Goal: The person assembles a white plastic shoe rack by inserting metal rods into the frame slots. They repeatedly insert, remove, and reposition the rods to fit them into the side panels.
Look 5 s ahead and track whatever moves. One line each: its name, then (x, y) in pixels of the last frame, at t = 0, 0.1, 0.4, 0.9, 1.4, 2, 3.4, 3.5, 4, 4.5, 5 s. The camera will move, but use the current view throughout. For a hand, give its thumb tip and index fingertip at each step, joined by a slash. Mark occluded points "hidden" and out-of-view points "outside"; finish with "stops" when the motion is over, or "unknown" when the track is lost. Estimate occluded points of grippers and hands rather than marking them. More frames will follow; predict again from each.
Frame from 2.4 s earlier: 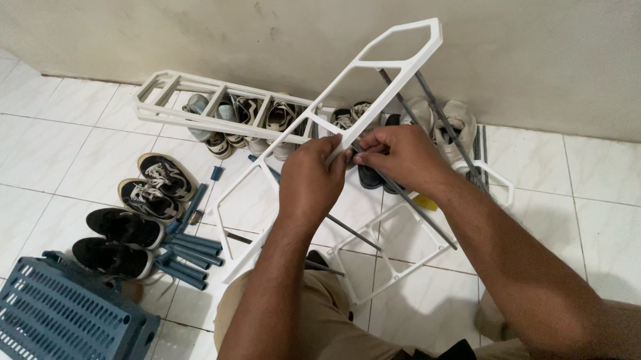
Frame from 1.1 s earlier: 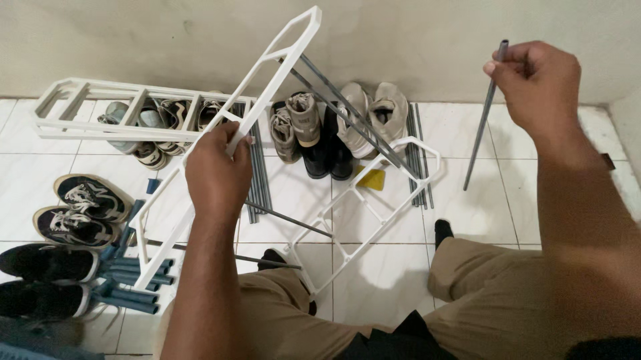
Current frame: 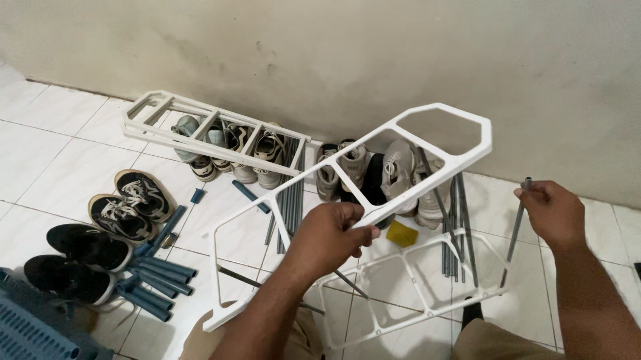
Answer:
white plastic shoe rack frame: (349, 190) (353, 190) (350, 190) (318, 173) (320, 159) (316, 158) (341, 156) (349, 151) (342, 153) (322, 174) (321, 189)
gray metal rod: (515, 232) (511, 232) (507, 229) (506, 193) (504, 198) hidden hidden hidden hidden hidden hidden
gray metal rod: (468, 230) (473, 234) (467, 232) (436, 194) (434, 186) (426, 180) (478, 208) (492, 214) (454, 237) (426, 274) (440, 277)
left hand: (376, 232)/(370, 231) (380, 237)/(375, 234) (378, 234)/(368, 230) (335, 193)/(323, 189) (335, 175)/(317, 177) (329, 172)/(312, 174) (347, 180)/(344, 159) (350, 182)/(349, 158) (344, 203)/(346, 175) (397, 224)/(394, 191) (410, 232)/(417, 200)
right hand: (517, 192)/(528, 192) (517, 192)/(526, 191) (517, 195)/(528, 194) (532, 193)/(536, 190) (534, 214)/(537, 214) (458, 262)/(459, 258) (563, 173)/(547, 174) (547, 154)/(521, 157) (464, 186)/(442, 186) (425, 214)/(407, 219) (436, 223)/(416, 228)

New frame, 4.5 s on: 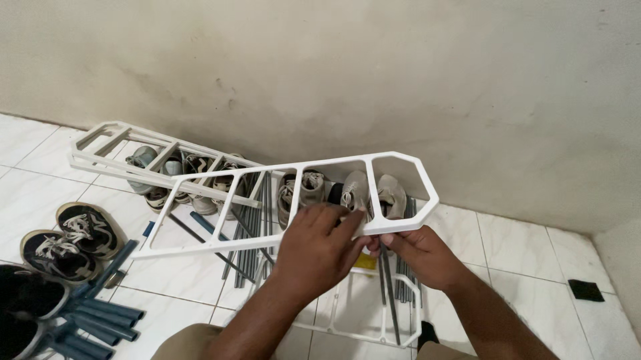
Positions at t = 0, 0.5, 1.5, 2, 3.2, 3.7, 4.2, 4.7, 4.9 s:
white plastic shoe rack frame: (296, 198) (296, 211) (299, 211) (297, 214) (285, 215) (284, 220) stops
gray metal rod: (391, 290) (402, 292) (427, 307) hidden hidden hidden (410, 286) (412, 304) (412, 304)
left hand: (365, 242)/(361, 212) (375, 249)/(381, 220) (387, 237)/(388, 214) (387, 232)/(382, 207) (374, 230)/(369, 219) (371, 227)/(365, 220) (370, 231)/(366, 223) (373, 241)/(367, 234) (371, 234)/(369, 230)
right hand: (387, 235)/(372, 240) (397, 242)/(380, 247) (407, 233)/(385, 250) (392, 231)/(385, 222) (383, 227)/(377, 229) (378, 228)/(373, 229) (397, 222)/(377, 238) (392, 233)/(395, 258) (387, 229)/(386, 254)

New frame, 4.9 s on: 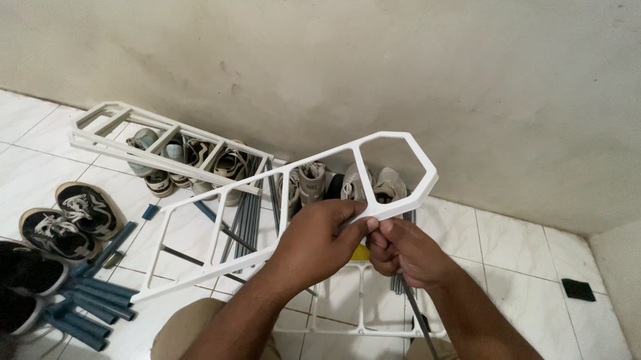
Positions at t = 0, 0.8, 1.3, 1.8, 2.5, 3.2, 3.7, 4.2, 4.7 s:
gray metal rod: (411, 295) (408, 295) (409, 294) (409, 288) (409, 278) hidden hidden (416, 290) hidden
left hand: (374, 224)/(371, 219) (366, 220)/(364, 220) (368, 227)/(364, 205) (367, 219)/(365, 196) (368, 219)/(366, 195) (368, 218)/(367, 193) (361, 220)/(364, 189) (358, 230)/(369, 194) (358, 220)/(363, 189)
right hand: (389, 219)/(386, 244) (380, 219)/(376, 243) (389, 220)/(390, 245) (373, 221)/(364, 213) (389, 211)/(370, 232) (378, 219)/(374, 212) (380, 216)/(366, 223) (390, 208)/(381, 238) (374, 214)/(368, 213)

